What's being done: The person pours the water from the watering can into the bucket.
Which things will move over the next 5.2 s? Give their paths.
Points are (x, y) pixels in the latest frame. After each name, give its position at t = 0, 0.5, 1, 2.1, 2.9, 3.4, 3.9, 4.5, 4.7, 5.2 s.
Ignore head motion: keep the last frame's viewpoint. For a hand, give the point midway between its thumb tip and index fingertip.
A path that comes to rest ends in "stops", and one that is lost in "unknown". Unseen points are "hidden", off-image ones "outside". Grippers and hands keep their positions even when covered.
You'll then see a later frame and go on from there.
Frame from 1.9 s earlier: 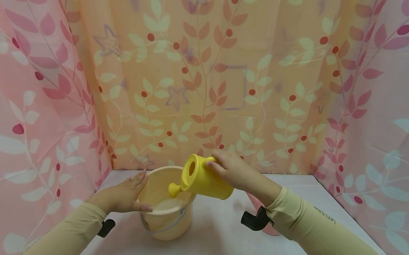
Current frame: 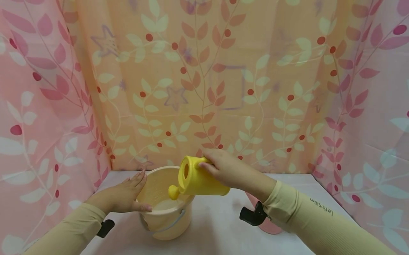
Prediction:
yellow watering can: (202, 179) (201, 180) (201, 180) (199, 177) (197, 177) (195, 176) (195, 175) (194, 175) stops
right hand: (201, 169) (198, 169) (198, 170) (198, 167) (194, 169) (191, 168) stops

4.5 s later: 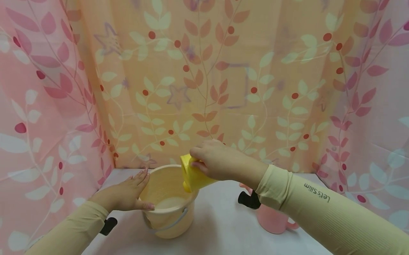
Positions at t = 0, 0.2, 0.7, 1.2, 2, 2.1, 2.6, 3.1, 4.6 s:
right hand: (194, 166) (194, 166) (191, 166) (189, 167) (186, 169) (186, 169) (186, 170) (188, 171) (190, 169)

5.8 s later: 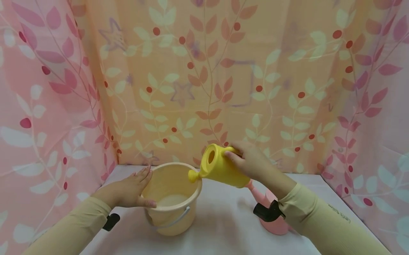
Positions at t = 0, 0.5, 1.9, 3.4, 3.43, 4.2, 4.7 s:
yellow watering can: (224, 169) (231, 172) (250, 208) (244, 230) (245, 230) (241, 230) (241, 230)
right hand: (225, 156) (238, 159) (274, 202) (268, 232) (267, 232) (269, 228) (298, 206)

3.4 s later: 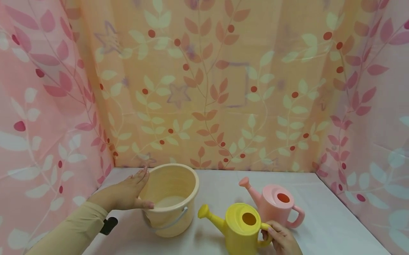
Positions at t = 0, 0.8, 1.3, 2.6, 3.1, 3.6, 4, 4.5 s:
right hand: (264, 230) (266, 226) (293, 203) (295, 214) (293, 217) (294, 220) (294, 215) (295, 213)

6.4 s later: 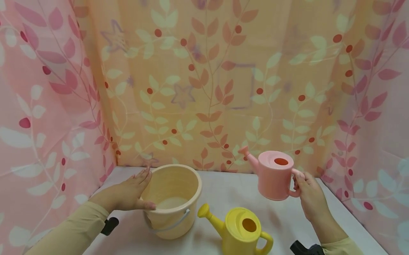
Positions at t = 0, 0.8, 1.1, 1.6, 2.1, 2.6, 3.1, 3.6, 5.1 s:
pink watering can: (275, 176) (253, 159) (245, 158) (229, 161) (223, 165) (220, 170) stops
right hand: (294, 176) (272, 154) (264, 152) (244, 152) (235, 156) (229, 160) stops

